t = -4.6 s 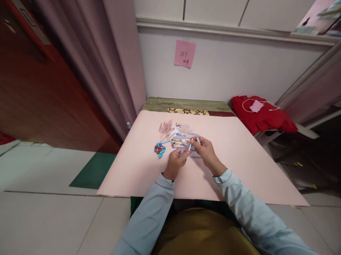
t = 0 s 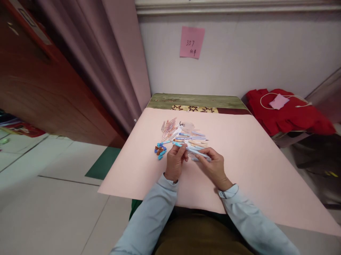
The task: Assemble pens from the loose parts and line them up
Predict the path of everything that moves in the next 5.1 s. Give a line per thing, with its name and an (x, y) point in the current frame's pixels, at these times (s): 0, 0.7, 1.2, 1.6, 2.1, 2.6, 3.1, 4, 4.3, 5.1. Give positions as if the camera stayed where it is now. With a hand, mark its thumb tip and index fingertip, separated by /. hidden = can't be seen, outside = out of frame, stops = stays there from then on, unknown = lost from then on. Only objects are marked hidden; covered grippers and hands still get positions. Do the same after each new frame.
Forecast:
light blue pen barrel: (199, 154) (195, 150) (196, 153) (196, 154) (197, 156) (195, 154) (195, 156) (204, 153) (212, 143) (207, 144)
blue pen upper section: (179, 145) (176, 144) (179, 145) (177, 144) (178, 145) (178, 145) (180, 147) (211, 139) (207, 132) (199, 137)
left hand: (186, 146)/(187, 148) (183, 145)/(183, 145) (187, 146)/(189, 147) (184, 145)/(185, 146) (186, 146)/(187, 148) (187, 147)/(186, 151) (191, 149)/(188, 155) (160, 155)/(157, 151) (163, 156)/(162, 153) (160, 153)/(160, 154)
right hand: (197, 155)/(199, 154) (195, 155)/(196, 150) (201, 153)/(200, 164) (196, 156)/(198, 156) (194, 157)/(195, 156) (193, 157)/(193, 154) (193, 158)/(193, 153) (207, 149)/(204, 148) (210, 142)/(208, 140) (206, 145)/(205, 142)

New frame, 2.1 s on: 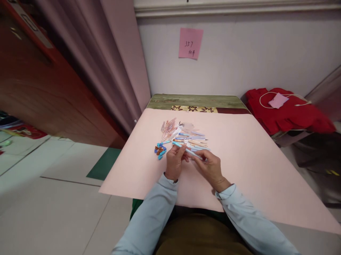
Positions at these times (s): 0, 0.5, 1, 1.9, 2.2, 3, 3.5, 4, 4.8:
light blue pen barrel: (196, 155) (195, 154) (195, 156) (204, 152) (211, 143) (206, 143) (203, 146) (197, 146) (198, 148)
blue pen upper section: (178, 145) (178, 145) (180, 146) (210, 139) (207, 131) (198, 137) (194, 139) (187, 145) (186, 147)
left hand: (186, 146)/(187, 148) (187, 147)/(186, 150) (190, 148)/(187, 154) (160, 155)/(157, 151) (163, 156)/(162, 153) (160, 153)/(160, 153) (161, 160)/(159, 160) (181, 146)/(177, 145) (183, 147)/(181, 144)
right hand: (193, 156)/(195, 156) (192, 157)/(193, 154) (193, 158)/(193, 152) (207, 149)/(203, 148) (209, 142)/(208, 140) (206, 145)/(204, 142) (204, 147)/(202, 144) (203, 149)/(198, 145) (202, 150)/(199, 147)

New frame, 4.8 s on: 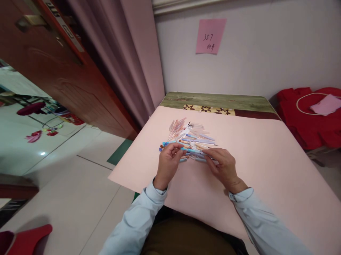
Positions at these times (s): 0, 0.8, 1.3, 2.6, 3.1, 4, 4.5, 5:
light blue pen barrel: (201, 154) (201, 154) (213, 146) (268, 147) (268, 145) (269, 151) stops
blue pen upper section: (189, 150) (190, 150) (204, 139) (264, 135) stops
small blue pen topper: (183, 149) (184, 148) (200, 136) (262, 130) (263, 130) stops
left hand: (185, 150)/(183, 147) (186, 150)/(184, 145) (192, 146)/(185, 138) (182, 166)/(183, 165) (182, 167)/(183, 168) (179, 162)/(181, 159) (179, 160)/(182, 154) (179, 161)/(182, 156)
right hand: (207, 156)/(203, 152) (207, 155)/(204, 149) (221, 152)/(220, 150) (278, 145)/(274, 151) (265, 146)/(271, 147) (210, 145)/(209, 146) (207, 147)/(206, 147) (193, 157)/(196, 160)

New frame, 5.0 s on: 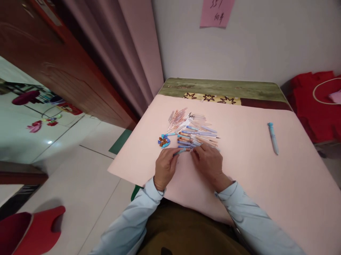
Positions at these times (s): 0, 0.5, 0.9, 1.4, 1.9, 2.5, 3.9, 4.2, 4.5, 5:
left hand: (177, 156)/(181, 150) (177, 158)/(178, 150) (178, 158)/(181, 154) (180, 159)/(183, 156) (175, 153)/(174, 149) (177, 155)/(176, 150) (179, 158)/(180, 153) stops
right hand: (193, 150)/(196, 154) (195, 153)/(193, 153) (194, 156)/(190, 155) (190, 158)/(184, 155) (203, 144)/(201, 142) (205, 140)/(203, 142) (199, 142)/(200, 144) (196, 147)/(196, 146) (199, 147)/(196, 144) (203, 145)/(201, 142)

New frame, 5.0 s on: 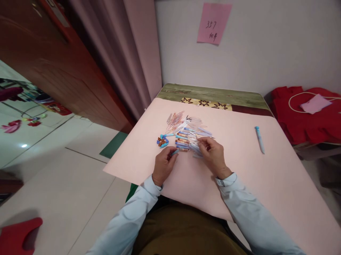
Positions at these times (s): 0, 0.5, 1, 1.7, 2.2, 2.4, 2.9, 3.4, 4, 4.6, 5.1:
right hand: (201, 144)/(198, 141) (192, 154)/(189, 153) (195, 138)/(194, 140) (191, 136)/(191, 137) (190, 137)/(191, 135) (194, 135)/(193, 134) (190, 143)/(190, 144) (187, 148)/(187, 148) (186, 150)/(186, 150) (206, 134)/(206, 138) (198, 152)/(195, 153)

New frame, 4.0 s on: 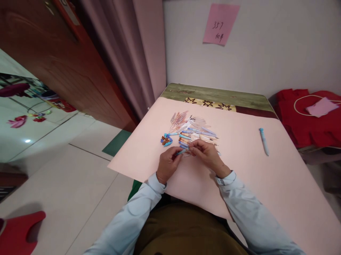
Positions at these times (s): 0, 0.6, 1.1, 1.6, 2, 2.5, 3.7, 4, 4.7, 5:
blue pen upper section: (181, 152) (179, 149) (178, 149) (180, 151) (181, 152) (181, 152) (181, 128) (185, 129) (188, 134) (188, 134)
left hand: (182, 155)/(184, 150) (181, 153)/(180, 149) (179, 152)/(179, 149) (180, 153)/(180, 151) (181, 154)/(182, 151) (181, 155)/(183, 151) (182, 131)/(182, 128) (186, 133)/(187, 129) (188, 136)/(190, 130) (188, 135)/(189, 130)
right hand: (190, 149)/(190, 149) (211, 133)/(211, 138) (201, 151)/(198, 153) (200, 149)/(199, 152) (197, 142)/(196, 141) (189, 149)/(187, 146) (217, 132)/(213, 135) (219, 142)/(217, 140) (218, 146)/(217, 142) (224, 146)/(222, 143)

